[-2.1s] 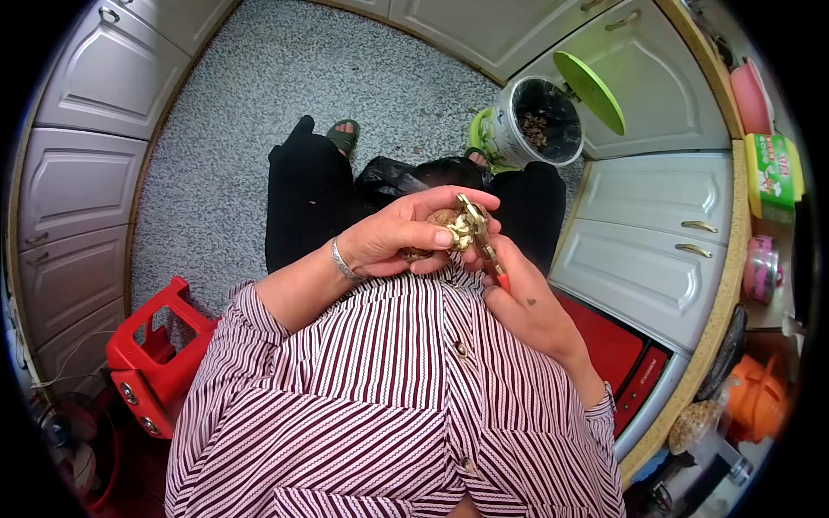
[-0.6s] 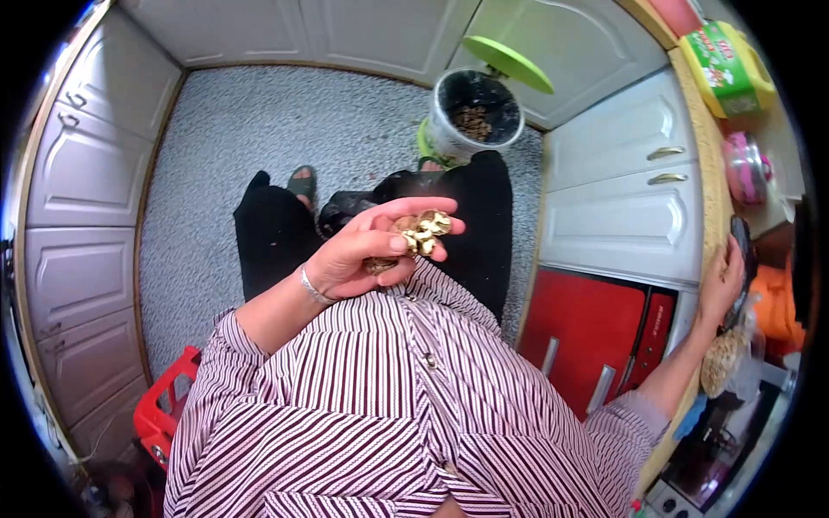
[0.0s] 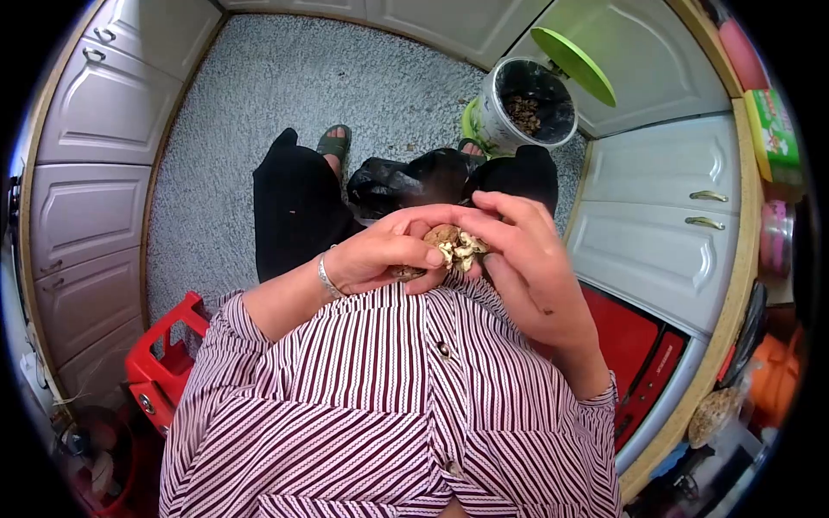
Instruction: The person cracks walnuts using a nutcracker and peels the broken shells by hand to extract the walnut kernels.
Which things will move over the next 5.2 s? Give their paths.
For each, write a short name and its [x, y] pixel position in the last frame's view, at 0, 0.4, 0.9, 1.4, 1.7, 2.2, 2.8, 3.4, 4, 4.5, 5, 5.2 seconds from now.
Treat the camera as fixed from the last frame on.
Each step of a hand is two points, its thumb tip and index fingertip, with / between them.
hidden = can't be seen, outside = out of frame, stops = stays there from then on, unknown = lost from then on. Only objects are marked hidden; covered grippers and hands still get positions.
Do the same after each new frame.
handful of cracked walnuts: [448, 249] [453, 249] [450, 256] [449, 257] [447, 255] [449, 256] [435, 237] [440, 236] [439, 259] [434, 276] [439, 275] [451, 280]
left hand: [442, 257]/[487, 223] [455, 262]/[489, 220] [469, 241]/[484, 240] [460, 228]/[477, 238] [465, 237]/[477, 240] [464, 235]/[479, 239] [442, 223]/[461, 213] [455, 224]/[454, 221] [452, 252]/[449, 252] [443, 270]/[437, 268] [443, 269]/[445, 260] [446, 280]/[455, 266]
right hand: [490, 262]/[475, 222] [486, 264]/[485, 240] [493, 248]/[490, 230] [490, 257]/[498, 226] [481, 254]/[486, 239] [486, 248]/[486, 228] [511, 197]/[506, 169] [477, 229]/[476, 226] [461, 264]/[460, 262] [453, 280]/[450, 275] [453, 285]/[455, 283] [457, 287]/[452, 279]

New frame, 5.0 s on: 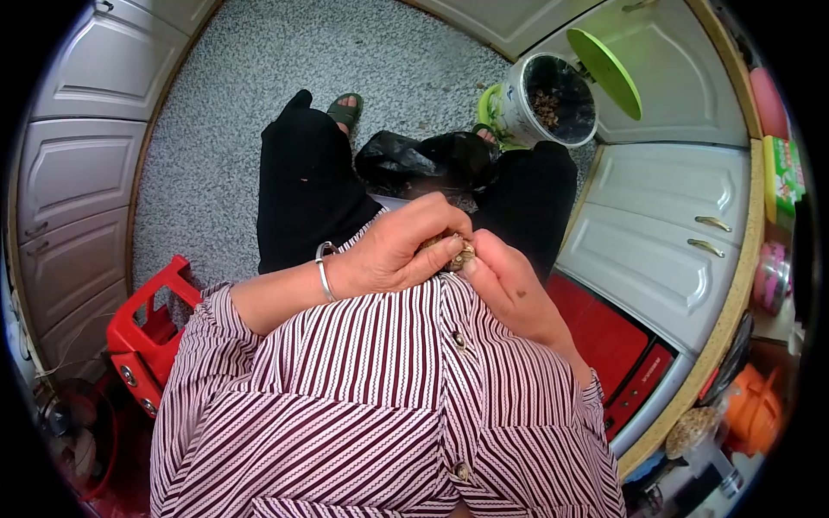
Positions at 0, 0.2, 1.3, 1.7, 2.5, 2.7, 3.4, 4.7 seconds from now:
handful of cracked walnuts: [452, 253] [464, 259] [440, 244] [431, 239] [429, 232] [433, 233] [436, 243] [441, 240]
left hand: [458, 246]/[461, 238] [460, 258]/[471, 245] [448, 228]/[463, 231] [437, 216]/[452, 217] [450, 238]/[466, 224] [450, 244]/[469, 221] [450, 259]/[465, 236] [450, 249]/[476, 232]
right hand: [465, 264]/[466, 264] [469, 267]/[463, 258] [469, 257]/[453, 253] [466, 251]/[452, 241] [465, 241]/[460, 216] [467, 244]/[461, 225] [463, 250]/[467, 242] [465, 247]/[464, 234]

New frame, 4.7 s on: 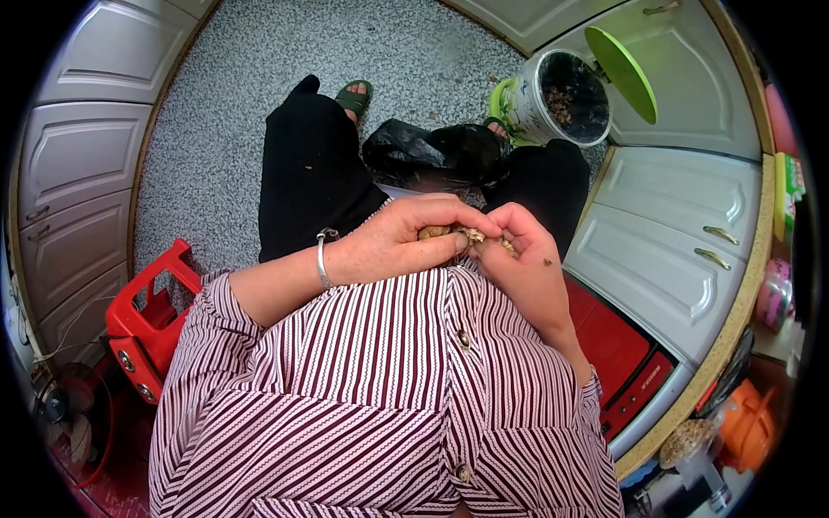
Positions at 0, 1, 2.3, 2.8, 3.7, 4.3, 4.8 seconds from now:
handful of cracked walnuts: [452, 236] [452, 232] [448, 228] [431, 203] [445, 207] [444, 229] [447, 227]
left hand: [462, 246]/[488, 230] [469, 242]/[487, 221] [466, 228]/[489, 210] [440, 188]/[462, 172] [463, 218]/[475, 191] [452, 243]/[472, 223] [449, 238]/[470, 222]
right hand: [476, 244]/[475, 230] [488, 229]/[497, 228] [503, 226]/[499, 216] [637, 130]/[634, 116] [484, 216]/[481, 217] [469, 236]/[470, 233] [478, 236]/[471, 231]

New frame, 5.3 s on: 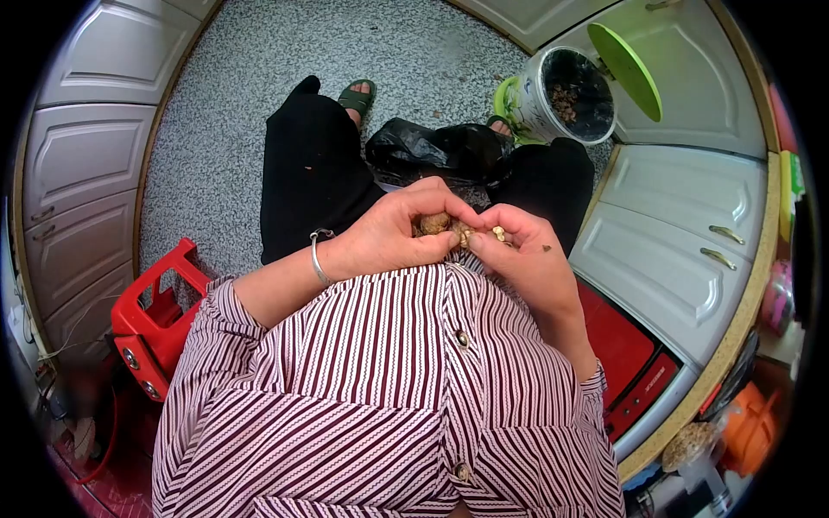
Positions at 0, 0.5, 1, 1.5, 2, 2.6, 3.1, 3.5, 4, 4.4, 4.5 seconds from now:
handful of cracked walnuts: [446, 229] [444, 221] [443, 217] [442, 216] [605, 127] [546, 142] [532, 155] [566, 179] [491, 194] [501, 216] [489, 217]
left hand: [451, 242]/[470, 227] [451, 215]/[472, 209] [458, 224]/[475, 211] [451, 207]/[469, 202] [605, 119]/[611, 127] [572, 126]/[571, 138] [564, 139]/[566, 145] [585, 154]/[588, 174] [504, 206]/[509, 178] [507, 217]/[519, 201] [491, 184]/[515, 192]
right hand: [472, 239]/[469, 236] [482, 235]/[479, 225] [467, 241]/[471, 235] [495, 242]/[488, 222] [569, 262]/[564, 258] [721, 482]/[720, 480] [705, 452]/[714, 440] [686, 332]/[693, 313] [501, 226]/[522, 189] [509, 245]/[525, 215] [512, 244]/[531, 217]

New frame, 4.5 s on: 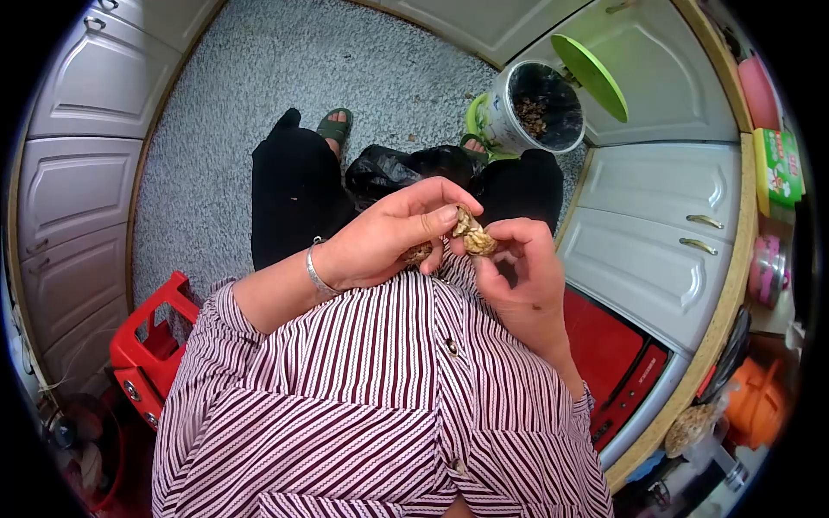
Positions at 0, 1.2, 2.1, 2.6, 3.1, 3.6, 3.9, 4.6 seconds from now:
handful of cracked walnuts: [456, 236] [436, 239] [443, 253] [436, 250] stops
left hand: [453, 207]/[477, 211] [450, 253]/[457, 234] [449, 268]/[469, 250] [440, 254]/[456, 246] [439, 249]/[457, 242] [440, 258]/[464, 240] [441, 249]/[458, 234] [442, 251]/[453, 240]
right hand: [480, 258]/[494, 232] [459, 258]/[466, 243] [466, 270]/[471, 263] [478, 254]/[477, 248] [487, 253]/[485, 233] [503, 242]/[503, 224] [463, 261]/[469, 241] [462, 259]/[464, 240]

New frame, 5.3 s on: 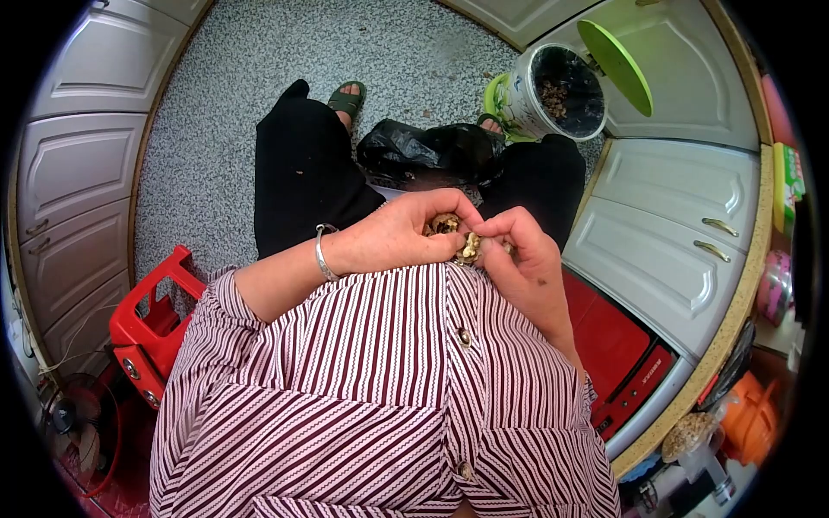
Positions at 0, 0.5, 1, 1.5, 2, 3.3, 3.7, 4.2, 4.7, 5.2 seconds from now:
handful of cracked walnuts: [453, 237] [455, 237] [456, 240] [460, 244] [459, 239] [458, 229] [460, 230] [474, 222] [605, 108] [532, 176]
left hand: [462, 245]/[476, 234] [464, 247]/[474, 231] [465, 245]/[475, 243] [470, 246]/[481, 247] [469, 246]/[487, 238] [475, 234]/[481, 222] [475, 241]/[480, 221] [479, 225]/[489, 213] [626, 92]/[628, 94] [543, 168]/[562, 166]
right hand: [486, 245]/[480, 231] [489, 245]/[483, 233] [494, 261]/[488, 245] [491, 256]/[485, 239] [534, 228]/[523, 232] [488, 253]/[488, 238] [491, 248]/[490, 235] [550, 253]/[548, 245] [581, 269]/[575, 270] [566, 215]/[560, 206]

